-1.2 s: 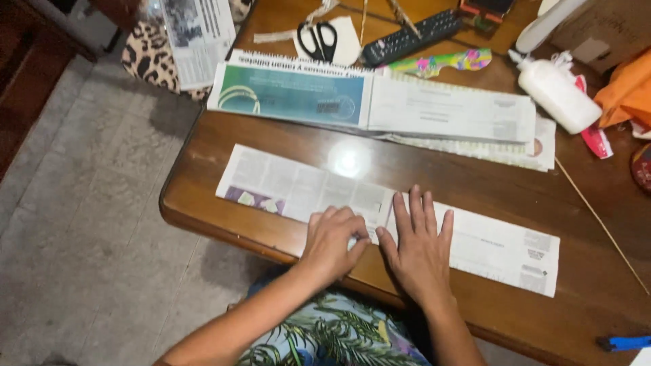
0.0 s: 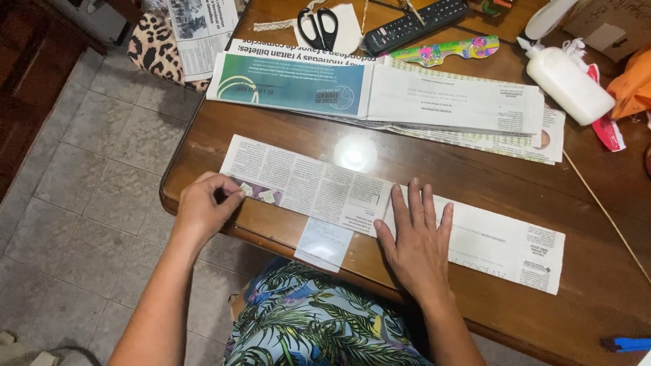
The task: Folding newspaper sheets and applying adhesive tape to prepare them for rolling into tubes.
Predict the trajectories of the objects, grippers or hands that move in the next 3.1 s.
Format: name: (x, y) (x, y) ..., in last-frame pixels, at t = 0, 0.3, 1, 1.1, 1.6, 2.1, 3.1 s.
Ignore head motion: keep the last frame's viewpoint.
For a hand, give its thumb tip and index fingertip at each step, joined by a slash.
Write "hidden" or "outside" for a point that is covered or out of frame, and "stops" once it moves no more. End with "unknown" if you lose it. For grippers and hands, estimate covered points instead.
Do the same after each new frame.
blue utility knife: (628, 345) (628, 345) (628, 345) (628, 345) (628, 345) (628, 345) outside
left hand: (241, 197)/(240, 193) (229, 195)/(228, 190) (210, 189)/(211, 174) (202, 188)/(203, 172) (345, 228)/(331, 185) (328, 218)/(320, 180) (502, 237)/(498, 206)
right hand: (375, 222)/(394, 189) (376, 222)/(394, 189) (376, 223)/(394, 189) (375, 223)/(394, 189) (375, 234)/(398, 188) (503, 277)/(535, 239) outside/(647, 355)

